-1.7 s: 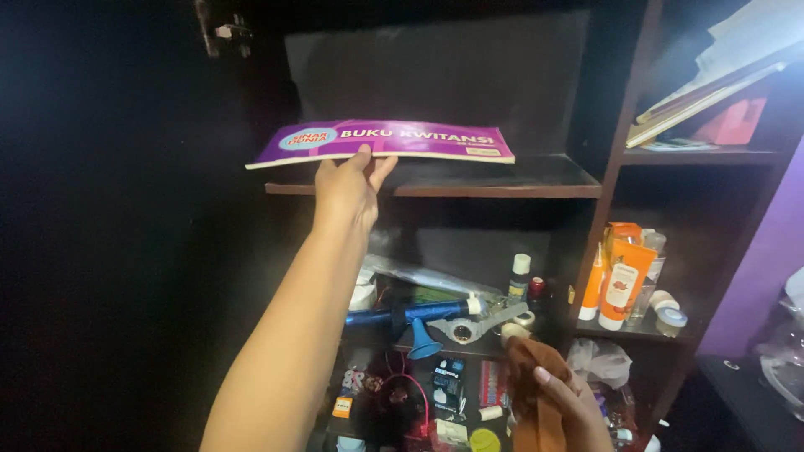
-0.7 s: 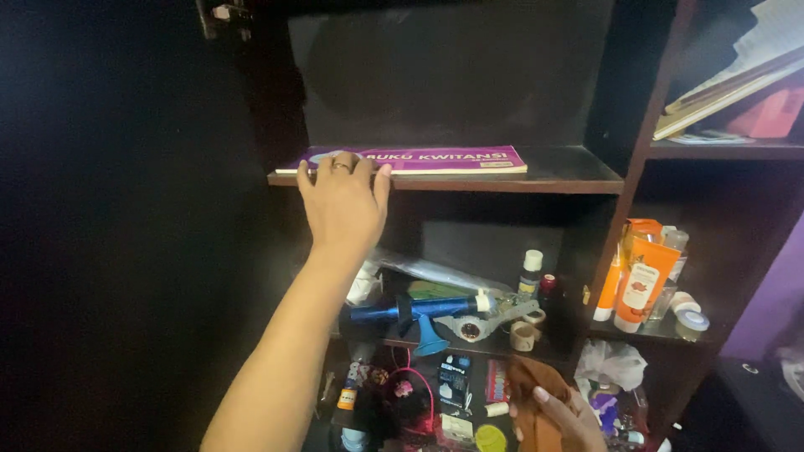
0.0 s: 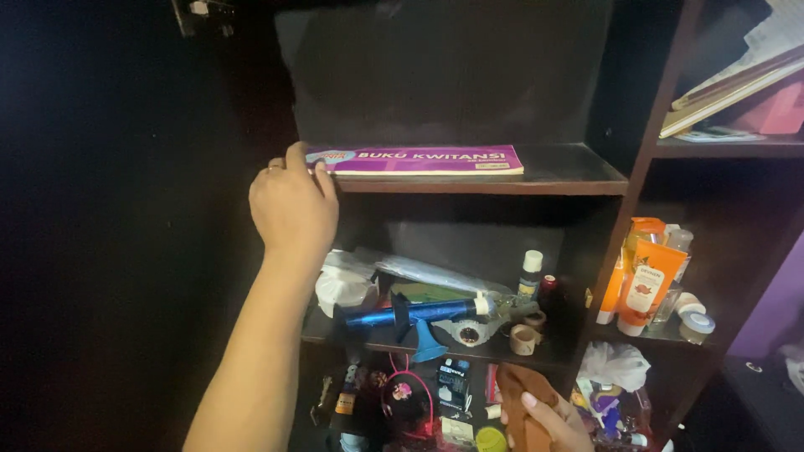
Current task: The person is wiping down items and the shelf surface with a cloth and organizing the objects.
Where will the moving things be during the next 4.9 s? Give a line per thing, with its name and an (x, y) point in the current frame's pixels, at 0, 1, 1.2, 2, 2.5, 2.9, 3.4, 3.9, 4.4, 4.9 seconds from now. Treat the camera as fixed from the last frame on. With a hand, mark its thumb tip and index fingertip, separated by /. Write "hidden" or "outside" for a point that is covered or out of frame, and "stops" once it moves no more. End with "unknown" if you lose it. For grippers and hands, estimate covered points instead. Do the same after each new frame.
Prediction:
brown cloth: (524, 404) (532, 417) (543, 429) hidden hidden outside outside outside outside outside
green mask packet: hidden hidden hidden outside outside outside outside outside (379, 450) (400, 442)
left hand: (315, 168)/(295, 153) (443, 198)/(427, 168) (443, 261)/(445, 225) outside outside outside outside outside outside outside
right hand: (527, 399)/(511, 370) (534, 407)/(517, 383) (550, 413)/(534, 400) outside outside outside outside outside outside outside

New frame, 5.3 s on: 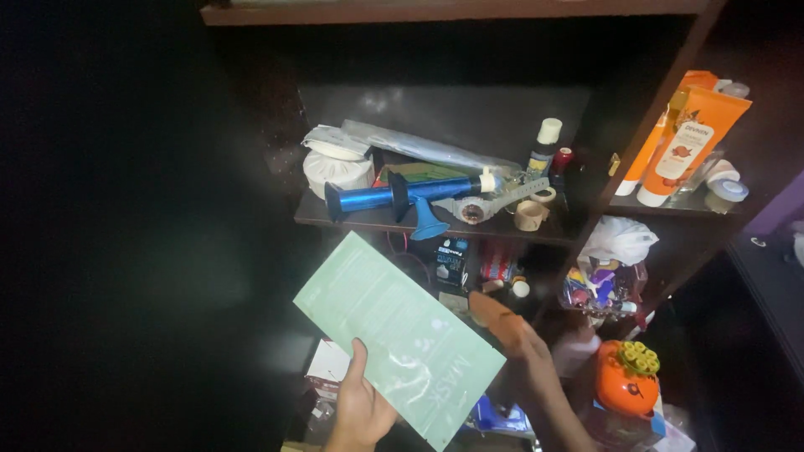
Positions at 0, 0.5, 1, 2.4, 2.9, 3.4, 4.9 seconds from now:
brown cloth: (498, 323) (466, 362) (437, 345) (416, 323) (397, 346) (403, 346) (408, 368)
green mask packet: (400, 339) (413, 301) (403, 336) hidden hidden (445, 354) (415, 318)
left hand: (355, 346)/(388, 327) (372, 345)/(361, 318) (392, 361)/(425, 351) unknown
right hand: (482, 354)/(480, 317) (466, 385)/(461, 364) (442, 370)/(439, 359) (413, 351)/(414, 323) (397, 372)/(392, 325) (403, 361)/(398, 322) (410, 388)/(409, 347)

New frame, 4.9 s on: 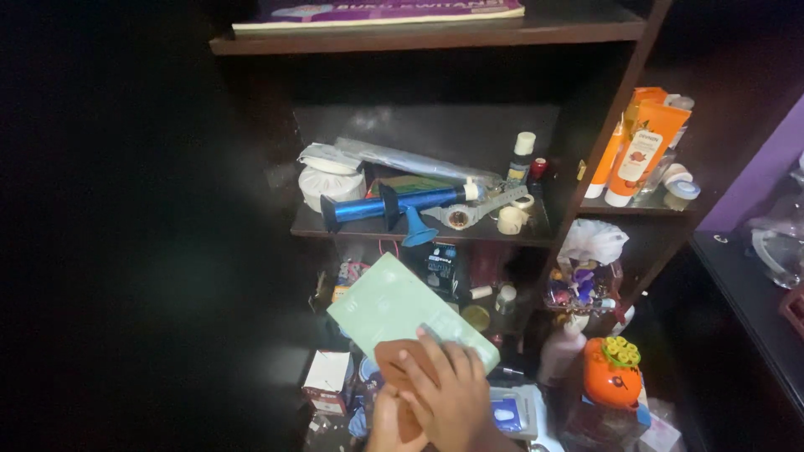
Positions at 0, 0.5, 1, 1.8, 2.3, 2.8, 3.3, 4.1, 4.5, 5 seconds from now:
brown cloth: (402, 370) (496, 330) (447, 350) (480, 365) (490, 377) (491, 374) (522, 348) (515, 365) (546, 342) (545, 377)
green mask packet: (408, 323) (388, 334) (385, 331) (382, 334) (375, 325) (374, 330) (376, 330) (383, 320) (393, 319) (409, 310)
left hand: (398, 347)/(421, 344) (405, 364)/(417, 337) (396, 357)/(414, 340) (382, 355)/(402, 334) (387, 359)/(400, 330) (399, 365)/(403, 328) (396, 363)/(401, 326) (416, 358)/(415, 320) (425, 354)/(425, 318) (443, 348)/(435, 315)
right hand: (404, 390)/(403, 349) (497, 355)/(505, 332) (453, 365)/(444, 346) (484, 352)/(478, 339) (488, 367)/(475, 319) (479, 342)/(480, 318) (558, 315)/(533, 319) (510, 325)/(502, 318) (601, 299)/(551, 306) (527, 351)/(516, 339)

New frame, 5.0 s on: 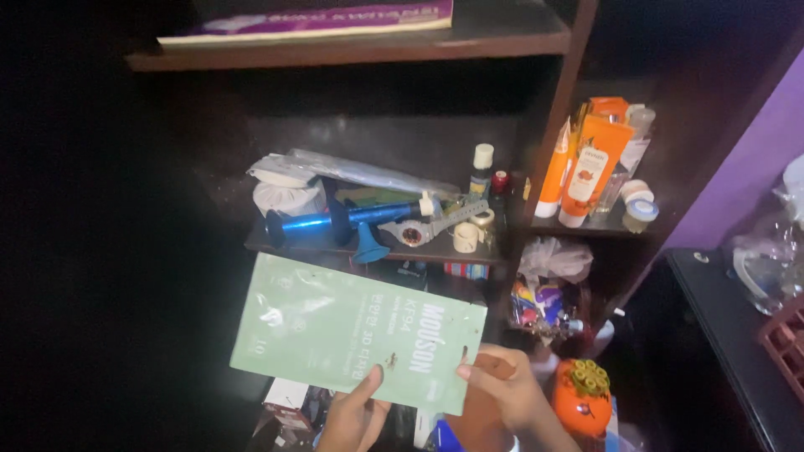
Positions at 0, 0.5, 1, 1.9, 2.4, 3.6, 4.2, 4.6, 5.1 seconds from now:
brown cloth: (484, 404) (479, 341) (423, 247) (342, 147) (340, 158) (447, 374) outside (629, 443) outside
green mask packet: (359, 333) (355, 260) (341, 111) (325, 31) (326, 31) (304, 4) stops
orange bubble machine toy: (582, 398) (582, 398) (582, 398) (582, 398) (582, 398) (582, 398) (582, 398) (588, 395) (607, 402)
left hand: (377, 375)/(375, 339) (311, 304)/(321, 287) (246, 149)/(263, 131) (190, 15)/(212, 51) (123, 54)/(156, 84) (431, 378)/(447, 359) (518, 431)/(526, 407) (583, 413)/(567, 373) (586, 422)/(577, 379)
right hand: (466, 377)/(458, 364) (483, 297)/(481, 268) (416, 238)/(425, 177) (315, 110)/(292, 41) (318, 123)/(293, 53) (442, 404)/(471, 348) outside (631, 451)/(625, 450) outside

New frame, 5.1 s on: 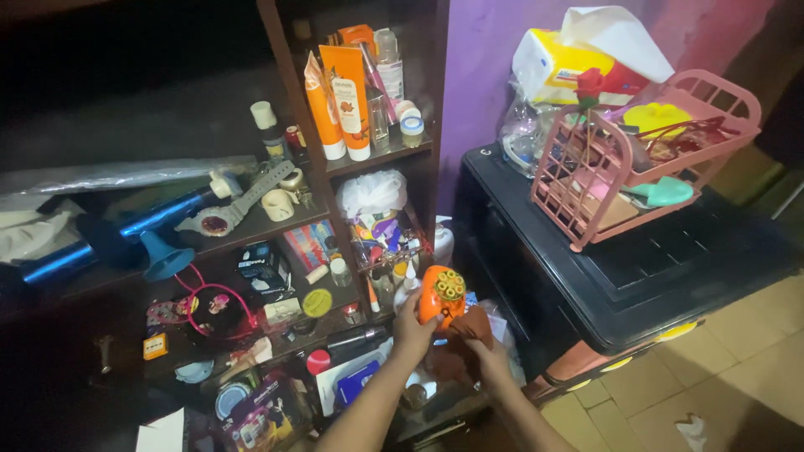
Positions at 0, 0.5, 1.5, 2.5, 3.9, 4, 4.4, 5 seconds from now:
brown cloth: (462, 342) (419, 375) (448, 344) (443, 350) (403, 339) (407, 330) (481, 295) (397, 305)
orange bubble machine toy: (442, 296) (375, 334) (344, 360) (315, 363) stops
blue toy birdcage box: (467, 308) (467, 308) (467, 308) (448, 329) (419, 320) (415, 318) (390, 330) (363, 333)
left hand: (436, 321)/(421, 290) (373, 363)/(359, 331) (352, 383)/(337, 355) (430, 371)/(410, 313) (434, 369)/(382, 311) (416, 373)/(374, 308) (407, 374)/(343, 299) (395, 366)/(331, 301)
right hand: (471, 341)/(465, 337) (426, 379)/(419, 367) (453, 359)/(447, 343) (461, 369)/(455, 334) (418, 345)/(399, 311) (422, 342)/(400, 314) (494, 298)/(479, 284) (384, 322)/(400, 288)

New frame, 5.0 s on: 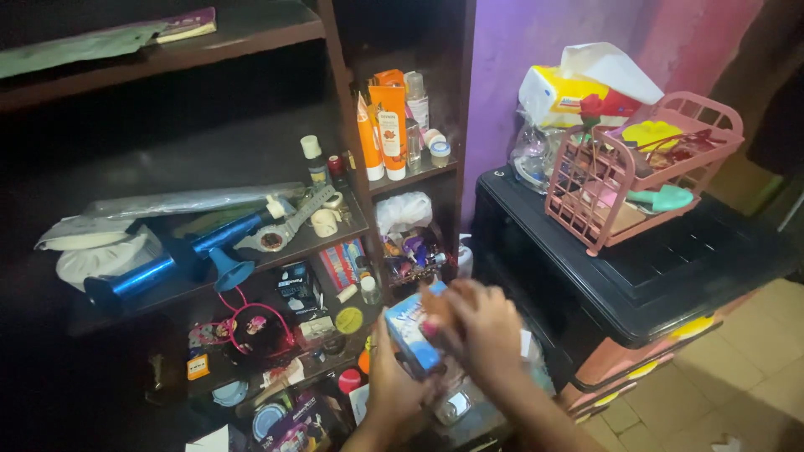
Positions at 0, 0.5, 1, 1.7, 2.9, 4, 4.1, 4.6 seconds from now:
brown cloth: (445, 308) (490, 314) (502, 306) (477, 280) (424, 339) (406, 348) (417, 315) (437, 336)
blue toy birdcage box: (422, 329) (406, 328) (429, 318) (424, 316) (391, 311) (393, 324) (395, 328) (389, 343)
left hand: (451, 360)/(384, 306) (390, 335)/(367, 302) (387, 328)/(381, 299) (393, 331)/(411, 317) (363, 330)/(370, 316) (369, 341)/(372, 316) (368, 342)/(376, 322) (350, 348)/(373, 332)
right hand: (434, 324)/(447, 292) (484, 332)/(484, 327) (476, 344)/(490, 294) (472, 307)/(461, 280) (400, 368)/(387, 341) (405, 365)/(397, 333) (416, 334)/(408, 297) (439, 324)/(441, 303)

